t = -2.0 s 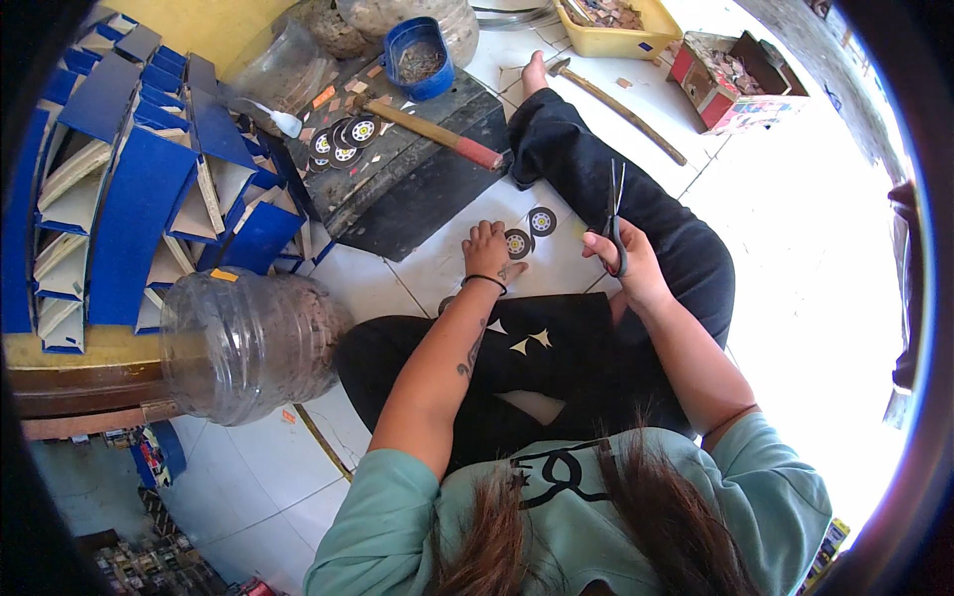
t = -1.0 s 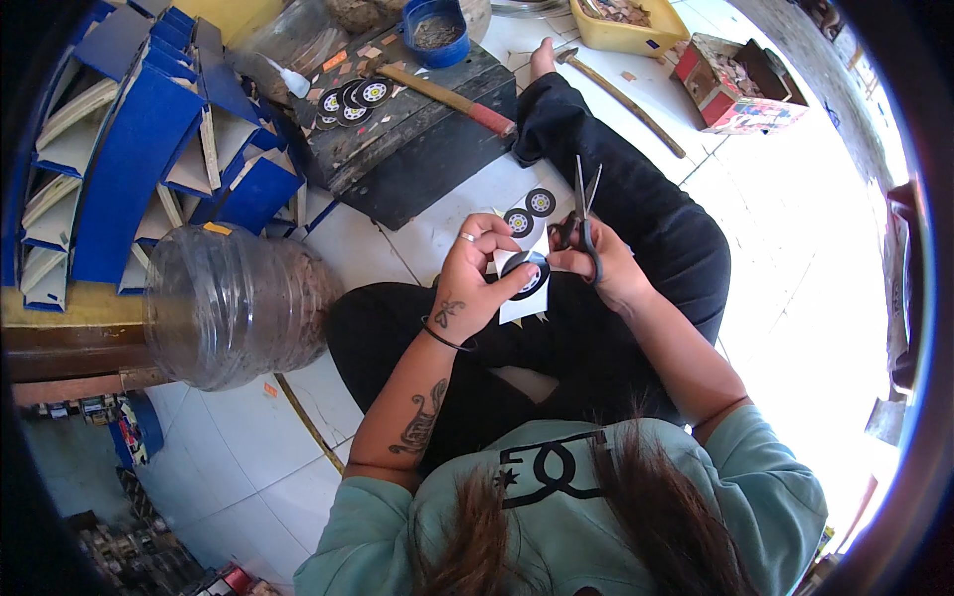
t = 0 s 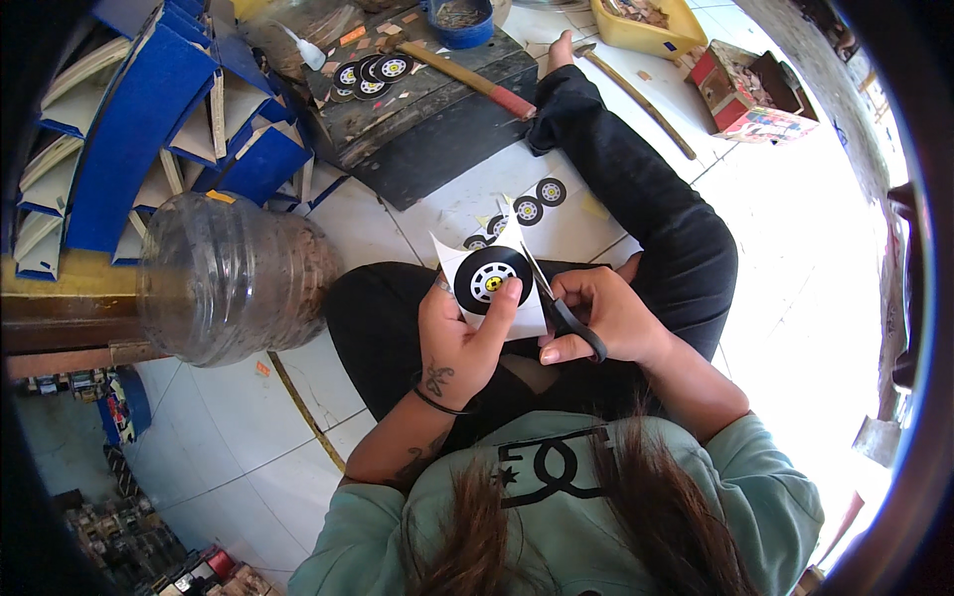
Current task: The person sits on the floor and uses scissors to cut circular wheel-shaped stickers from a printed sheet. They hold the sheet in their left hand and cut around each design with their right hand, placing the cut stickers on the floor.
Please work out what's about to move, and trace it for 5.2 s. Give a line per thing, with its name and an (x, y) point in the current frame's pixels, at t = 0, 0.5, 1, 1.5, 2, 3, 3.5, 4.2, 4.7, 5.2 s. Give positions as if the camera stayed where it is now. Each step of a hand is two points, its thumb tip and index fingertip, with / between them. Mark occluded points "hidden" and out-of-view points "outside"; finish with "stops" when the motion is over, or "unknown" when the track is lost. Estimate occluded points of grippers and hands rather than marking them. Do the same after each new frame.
black-handled scissors: (555, 301) (552, 302) (548, 302) (548, 304) (553, 304) (570, 306) (577, 309) (583, 308) (572, 238) (629, 246)
white sheet with printed wheel sticker: (493, 283) (494, 287) (494, 288) (493, 289) (493, 291) (506, 312) (510, 319) (515, 326) (534, 297) (546, 240)
left hand: (509, 278)/(506, 270) (496, 274)/(501, 280) (498, 276)/(496, 278) (497, 278)/(494, 277) (501, 282)/(499, 283) (517, 298)/(513, 304) (524, 308)/(521, 310) (531, 318)/(526, 317) (534, 272)/(546, 265) (552, 257)/(541, 220)
right hand: (540, 360)/(556, 330) (537, 361)/(557, 331) (532, 360)/(559, 329) (530, 361)/(557, 328) (531, 361)/(561, 329) (560, 367)/(596, 324) (573, 372)/(610, 324) (579, 367)/(618, 320) (550, 269)/(554, 251) (604, 262)/(622, 263)

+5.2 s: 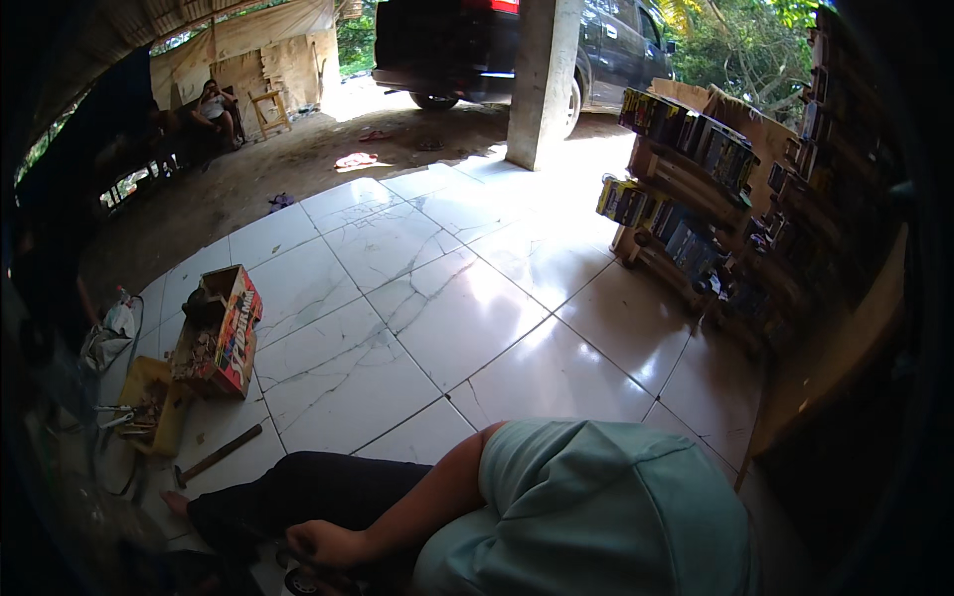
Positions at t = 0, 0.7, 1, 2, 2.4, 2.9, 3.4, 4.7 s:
black-handled scissors: (291, 545) (291, 550) (287, 548) (729, 391) (785, 406) (846, 421) (816, 421) hidden
left hand: (309, 585)/(292, 578) (313, 577)/(337, 574) (310, 581)/(336, 580) (300, 587)/(307, 575) (318, 554)/(326, 540) (318, 556)/(331, 545) (313, 559)/(330, 551) (311, 572)/(339, 571)
right hand: (302, 563)/(303, 551) (315, 561)/(313, 550) (309, 559)/(307, 547) (702, 464)/(713, 338) (844, 440)/(888, 355) (858, 445)/(887, 415) (839, 460)/(843, 471) (750, 464)/(742, 395)

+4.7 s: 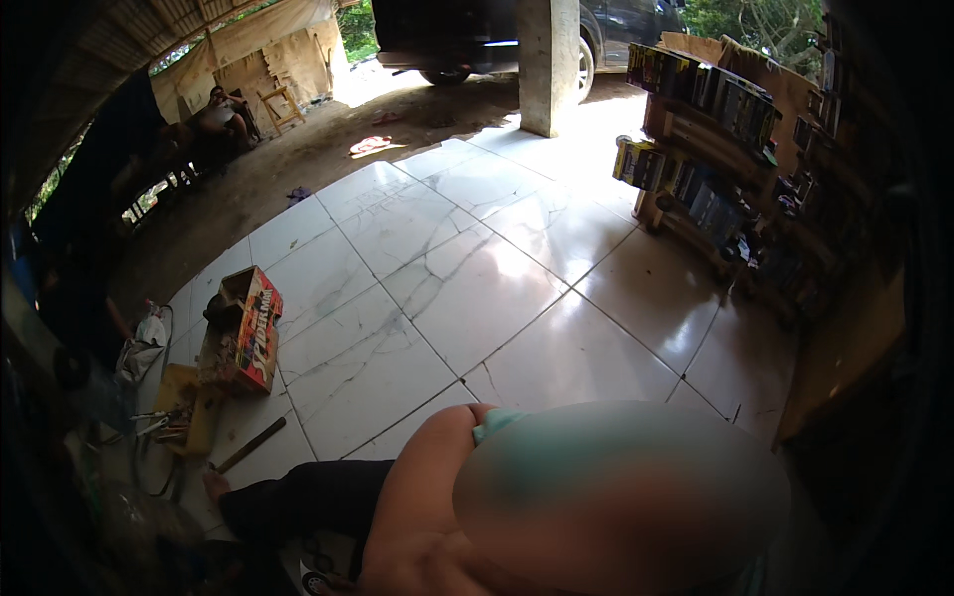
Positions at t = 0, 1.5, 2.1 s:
white sheet with printed wheel sticker: (313, 580) outside outside
left hand: (326, 558)/(354, 556) outside outside
right hand: (677, 573)/(607, 553) outside outside

